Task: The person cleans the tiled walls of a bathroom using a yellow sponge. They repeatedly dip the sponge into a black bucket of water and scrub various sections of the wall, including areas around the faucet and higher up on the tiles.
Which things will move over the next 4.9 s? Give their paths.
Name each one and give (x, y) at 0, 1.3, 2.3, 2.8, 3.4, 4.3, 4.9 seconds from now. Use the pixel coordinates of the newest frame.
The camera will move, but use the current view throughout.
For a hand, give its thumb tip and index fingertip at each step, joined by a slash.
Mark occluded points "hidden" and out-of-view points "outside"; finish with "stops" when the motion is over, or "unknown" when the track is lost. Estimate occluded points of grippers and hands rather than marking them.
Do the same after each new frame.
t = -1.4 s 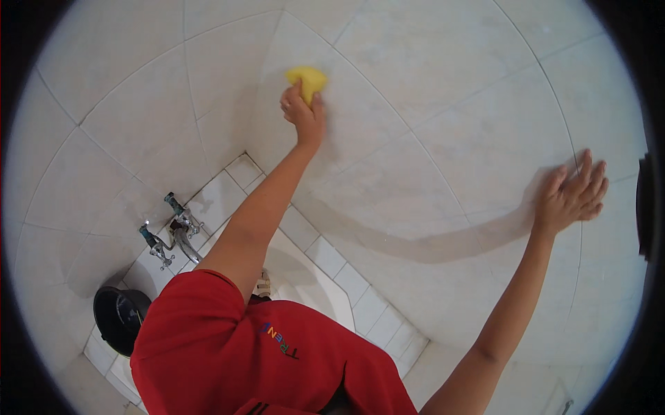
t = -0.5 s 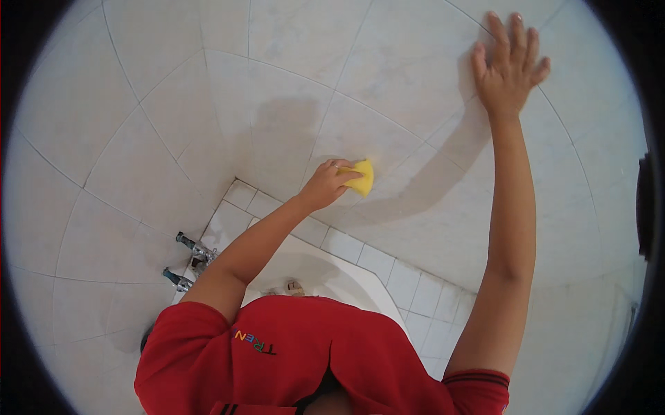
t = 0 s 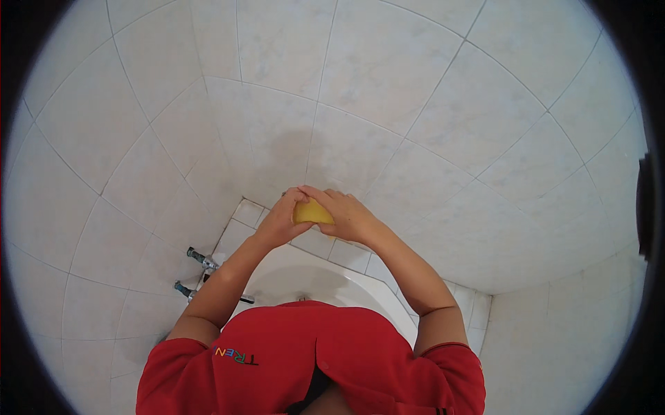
yellow sponge: (312, 213) (373, 21) (525, 84) (532, 151) (490, 140) (480, 57) (463, 156)
left hand: (312, 223)/(309, 195) (247, 242)/(236, 223) (243, 232)/(235, 213) (250, 230)/(244, 209) (258, 230)/(253, 210) stops
right hand: (325, 230)/(312, 191) (401, 38)/(384, 17) (517, 108)/(535, 91) (531, 158)/(543, 149) (492, 155)/(514, 147) (469, 88)/(477, 65) (454, 174)/(466, 162)

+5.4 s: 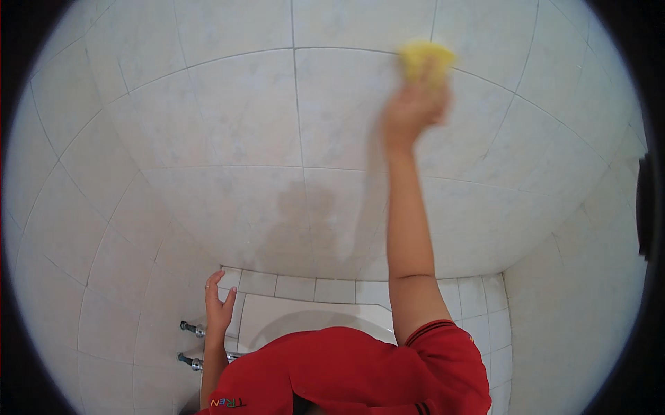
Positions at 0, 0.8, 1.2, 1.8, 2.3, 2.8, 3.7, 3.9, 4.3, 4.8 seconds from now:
yellow sponge: (426, 61) (464, 113) (351, 122) (267, 176) (225, 200) (225, 334) outside outside (265, 405) (375, 326)
black bucket with yellow handle: (189, 409) (189, 409) (189, 409) (189, 409) (189, 409) (189, 409) outside outside (253, 402) (382, 319)
left hand: (234, 290)/(224, 273) (227, 292)/(217, 276) (224, 297)/(213, 281) (235, 315)/(221, 302) (243, 358)/(227, 350) outside outside outside outside (350, 345)/(345, 332)
right hand: (410, 88)/(430, 63) (444, 137)/(465, 119) (345, 148)/(342, 126) (278, 193)/(266, 183) (242, 209)/(228, 203) (222, 337)/(214, 333) outside/(214, 406) outside/(235, 411) (301, 390)/(305, 383) (415, 334)/(417, 330)

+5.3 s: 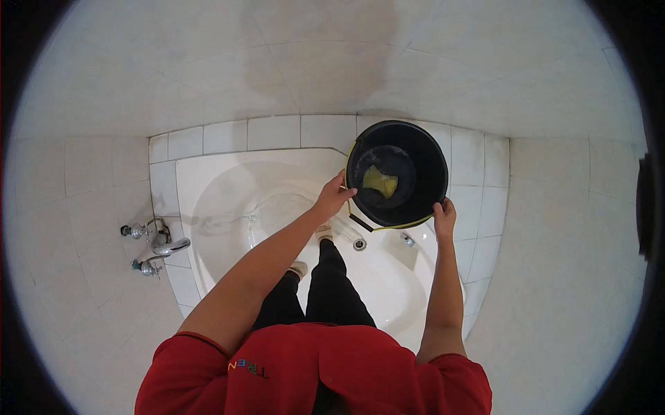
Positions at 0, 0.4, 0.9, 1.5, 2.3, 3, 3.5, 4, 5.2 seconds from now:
yellow sponge: (380, 182) (379, 171) (393, 175) (414, 180) (246, 143) (52, 136) (82, 117) (79, 123) (139, 120)
left hand: (356, 192)/(354, 170) (354, 180)/(351, 155) (259, 251)/(251, 238) (257, 258)/(248, 244) (216, 204)/(221, 186) (48, 139)/(52, 132) (88, 110)/(78, 121) (86, 114)/(80, 128) (155, 110)/(146, 120)
right hand: (436, 203)/(436, 196) (427, 189)/(436, 169) (370, 180)/(371, 171) (418, 150)/(415, 157) (250, 107)/(239, 96) (88, 29)/(92, 3) (119, 13)/outside (117, 13)/outside (119, 9)/outside

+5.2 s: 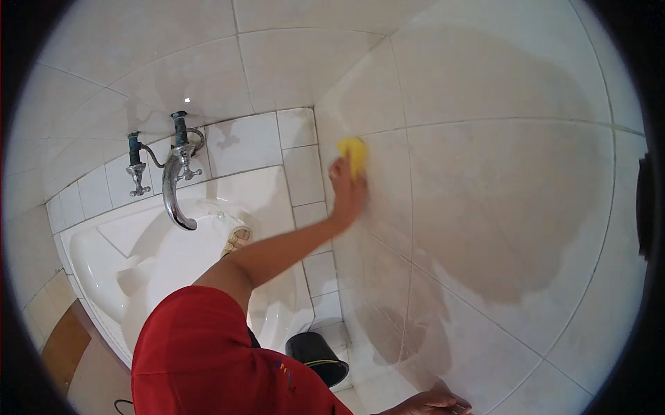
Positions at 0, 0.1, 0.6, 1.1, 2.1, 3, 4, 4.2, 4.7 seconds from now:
yellow sponge: (353, 155) (387, 207) (323, 164) (387, 215) (421, 149) (350, 209) (385, 300) (355, 231) (359, 268)
left hand: (362, 178)/(349, 155) (381, 218)/(378, 193) (328, 167)/(314, 157) (378, 229)/(372, 200) (419, 190)/(417, 154) (358, 223)/(343, 205) (380, 311)/(380, 287) (361, 246)/(351, 228) (365, 266)/(358, 257)

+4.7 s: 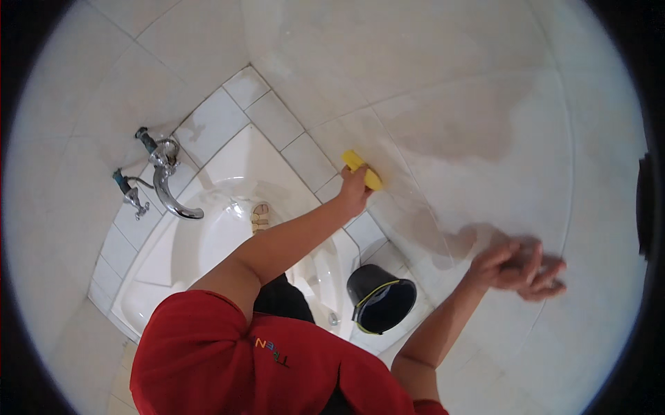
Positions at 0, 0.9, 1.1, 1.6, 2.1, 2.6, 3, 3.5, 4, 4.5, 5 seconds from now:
yellow sponge: (363, 170) (407, 293) (395, 293) (355, 265) (365, 286) (392, 299) (396, 308) (404, 317) (490, 237) (576, 294) hidden
left hand: (366, 164)/(358, 161) (393, 296)/(400, 280) (334, 271)/(338, 257) (278, 269)/(280, 257) (291, 271)/(293, 258) (319, 280)/(324, 267) (329, 274)/(333, 260) (345, 242)/(357, 233) (603, 276)/(620, 287) (607, 251)/(635, 260) unknown
right hand: (521, 241)/(544, 243) (410, 301)/(411, 288) (394, 291)/(392, 288) (343, 266)/(360, 268) (380, 285)/(369, 278) (399, 300)/(392, 297) (412, 312)/(403, 305) (424, 319)/(415, 314) (472, 246)/(496, 250) (556, 302)/(573, 307) unknown

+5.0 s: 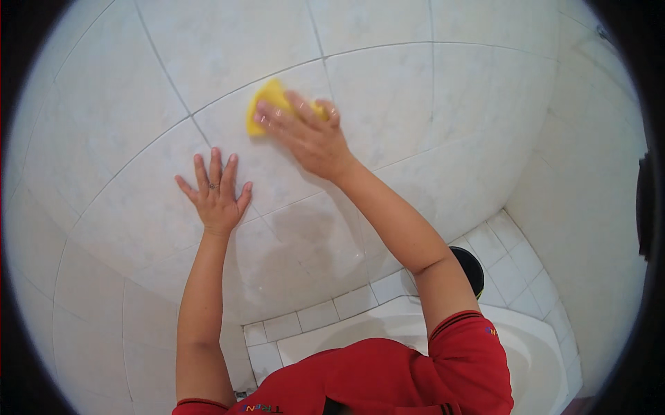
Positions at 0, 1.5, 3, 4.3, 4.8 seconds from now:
yellow sponge: (274, 106) (423, 220) (383, 254) (348, 284) (325, 304)
left hand: (246, 181)/(232, 154) (241, 179)/(221, 151) (233, 183)/(208, 153) (244, 183)/(218, 150) (182, 176)/(161, 171)
right hand: (306, 114)/(291, 90) (424, 214)/(437, 213) (378, 254)/(390, 252) (349, 281)/(347, 280) (336, 296)/(333, 296)

